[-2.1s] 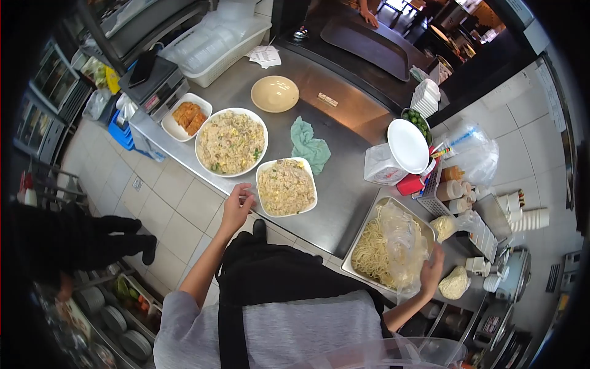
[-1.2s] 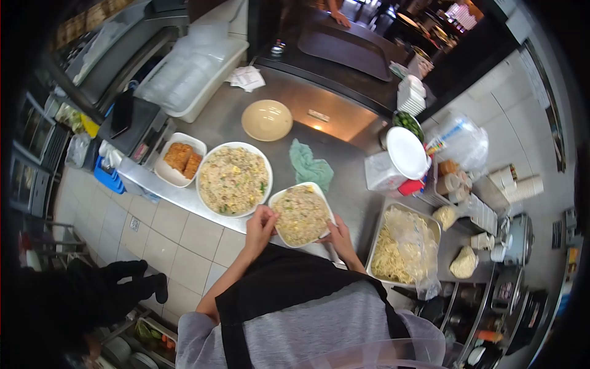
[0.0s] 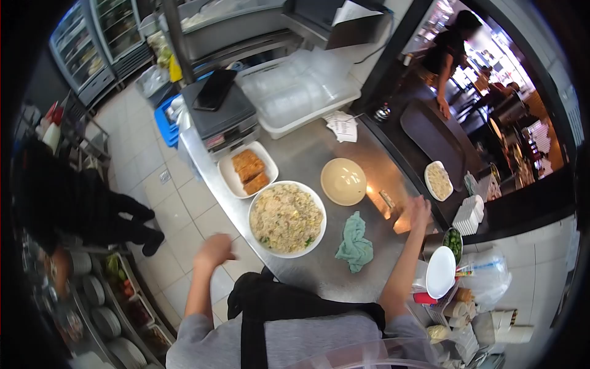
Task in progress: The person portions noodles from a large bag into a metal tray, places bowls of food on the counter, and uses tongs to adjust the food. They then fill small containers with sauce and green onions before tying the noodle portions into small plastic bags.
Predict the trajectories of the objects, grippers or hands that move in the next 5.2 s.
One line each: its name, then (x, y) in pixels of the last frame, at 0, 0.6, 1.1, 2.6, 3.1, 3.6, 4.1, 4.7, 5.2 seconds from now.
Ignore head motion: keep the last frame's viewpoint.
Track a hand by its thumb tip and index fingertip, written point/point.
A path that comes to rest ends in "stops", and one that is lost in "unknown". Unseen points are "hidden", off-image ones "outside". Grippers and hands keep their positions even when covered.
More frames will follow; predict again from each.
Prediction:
square white plate with fried cutlet: (248, 170) (248, 170) (246, 171) (335, 263) (338, 262) (340, 257) (355, 253) (404, 221) (426, 166)
green cleaning cloth: (354, 243) (359, 274) (362, 282) (381, 288) (368, 279) (371, 281) (342, 282) (345, 285) (345, 285)
left hand: (235, 260)/(225, 255) (299, 238)/(304, 227) (234, 190)/(231, 182) (344, 235)/(345, 237) (357, 240)/(357, 244) (346, 228)/(348, 232) (327, 252)/(330, 243) (384, 227)/(389, 222) (422, 173)/(421, 171)
right hand: (421, 196)/(420, 195) (376, 273)/(376, 274) (314, 260)/(318, 247) (394, 273)/(397, 271) (366, 277)/(359, 273) (372, 263)/(368, 257) (374, 274)/(365, 266) (378, 315)/(386, 304) (413, 343)/(413, 331)

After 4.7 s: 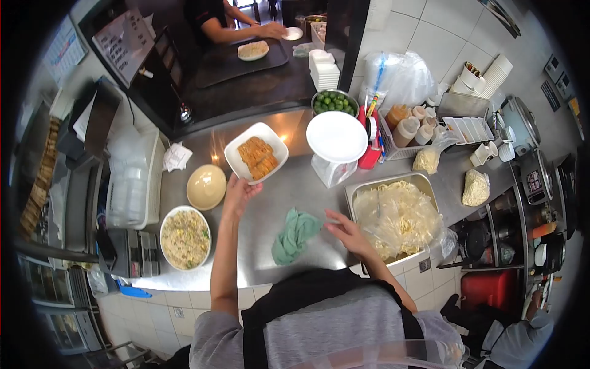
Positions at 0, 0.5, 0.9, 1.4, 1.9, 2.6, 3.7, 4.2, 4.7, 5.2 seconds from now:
square white plate with fried cutlet: (256, 154) (241, 99) (214, 60) stops
small white dish for brown sauce: hidden hidden hidden (320, 57) (301, 89) (319, 100) (274, 94) (260, 91) (267, 59) (267, 59)
squeeze bottle of brown sauce: (406, 131) (406, 131) (406, 131) (406, 131) (423, 119) (369, 80) (401, 102) (411, 121) (404, 133) (405, 134)
left hand: (246, 178)/(249, 169) (248, 103)/(249, 101) (325, 76)/(325, 62) (328, 67)/(326, 66) (302, 76)/(316, 80) (329, 110)/(311, 81) (282, 96)/(263, 84) (276, 92)/(247, 81) (294, 238)/(285, 233) (303, 110)/(302, 101)
right hand: (330, 227)/(327, 212) (379, 215)/(365, 207) (404, 202)/(376, 195) (394, 142)/(412, 140) (421, 116)/(431, 116) (357, 84)/(348, 75) (393, 108)/(407, 87) (402, 132)/(421, 114) (396, 138)/(418, 130) (398, 142)/(416, 129)

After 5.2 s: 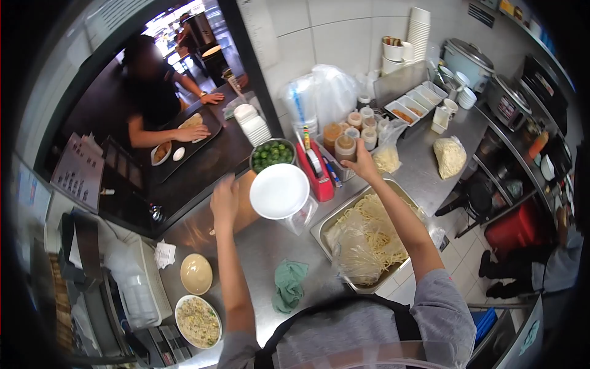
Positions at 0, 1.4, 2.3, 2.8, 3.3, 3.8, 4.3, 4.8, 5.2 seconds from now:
small white dish for dark sauce: hidden (237, 176) (275, 158) (277, 158) (272, 153) (224, 159) (236, 143) stops
squeeze bottle of dark sauce: (352, 136) (357, 117) (308, 117) (309, 117) (299, 116) (342, 110) (350, 113) (357, 123) (358, 131)
left hand: (235, 184)/(231, 175) (230, 173)/(238, 169) (286, 168)/(258, 146) (286, 168)/(259, 146) (277, 164)/(250, 143) (230, 162)/(211, 157) (245, 148)/(222, 140) (238, 241)/(218, 229) (166, 308)/(156, 304)
right hand: (343, 162)/(354, 141) (358, 118)/(356, 100) (298, 130)/(297, 126) (299, 129)/(298, 125) (309, 134)/(300, 115) (342, 126)/(337, 103) (348, 127)/(344, 103) (356, 135)/(350, 115) (365, 140)/(350, 126)

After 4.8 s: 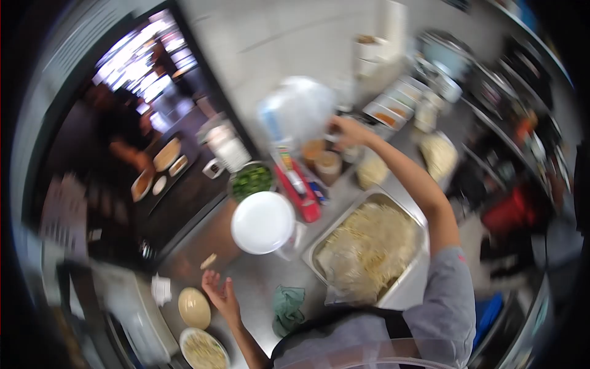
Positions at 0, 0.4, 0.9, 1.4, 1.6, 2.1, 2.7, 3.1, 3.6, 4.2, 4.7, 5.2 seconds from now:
squeeze bottle of dark sauce: (337, 137) (338, 147) hidden hidden hidden hidden hidden hidden hidden hidden hidden (340, 150)
wooden clothespin: hidden hidden hidden hidden hidden hidden (72, 311) (81, 344) (178, 331) stops
left hand: (228, 278)/(206, 269) (170, 350)/(160, 347) (87, 347)/(86, 342) (71, 326)/(72, 321) (73, 323)/(75, 324) (68, 314)/(70, 320) (70, 310)/(71, 311) (90, 355)/(88, 349) (170, 340)/(167, 338) (170, 330)/(170, 325) outside/(224, 366) (303, 359)/(303, 350)
right hand: (337, 150)/(328, 129) (347, 152)/(330, 139) (313, 294)/(289, 268) (290, 333)/(282, 318) (293, 328)/(294, 315) (295, 329)/(302, 317) (294, 330)/(299, 320) (292, 330)/(297, 319) (294, 331)/(298, 320) (296, 330)/(299, 319) (297, 328)/(298, 320) (314, 327)/(311, 319)

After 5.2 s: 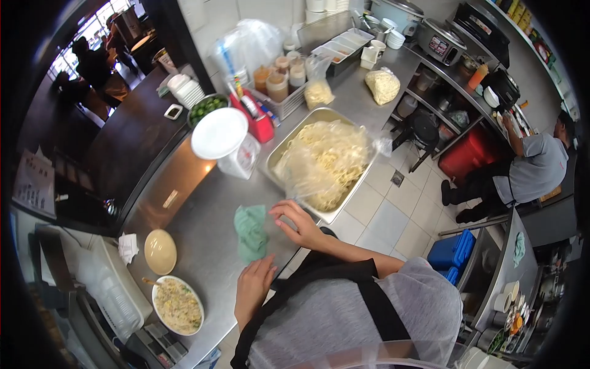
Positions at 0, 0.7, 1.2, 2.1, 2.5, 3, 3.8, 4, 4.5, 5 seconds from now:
metal tongs: hidden hidden hidden (370, 16) (393, 17) (397, 53) (319, 345) (225, 341) (184, 328) (172, 306)
left hand: (275, 268)/(272, 256) (374, 178)/(367, 179) (402, 99)/(397, 101) (413, 86)/(410, 89) (418, 88)/(415, 91) (423, 136)/(408, 136) (349, 330)/(328, 340) (320, 362)/(302, 365) outside outside
right hand: (279, 224)/(274, 213) (382, 106)/(378, 99) (359, 31)/(358, 24) (367, 18)/(368, 18) (394, 20)/(393, 17) (425, 60)/(409, 54) (337, 320)/(317, 328) (239, 329)/(218, 329) (196, 317)/(184, 316) (182, 302)/(172, 295)

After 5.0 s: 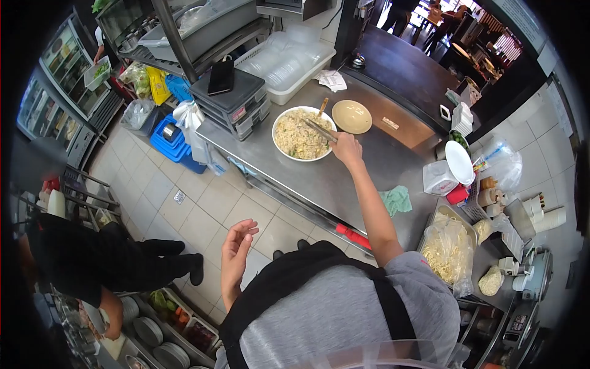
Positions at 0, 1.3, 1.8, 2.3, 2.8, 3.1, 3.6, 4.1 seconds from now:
metal tongs: (320, 130) (291, 140) (298, 147) (297, 144) (309, 121) (329, 123) (335, 142) (323, 145)
right hand: (330, 142)/(332, 131) (312, 140)/(307, 139) (322, 144)/(317, 143) (317, 138)/(316, 138) (327, 130)/(322, 119) (343, 135)/(341, 125) (348, 154)/(346, 141) (342, 158)/(338, 145)

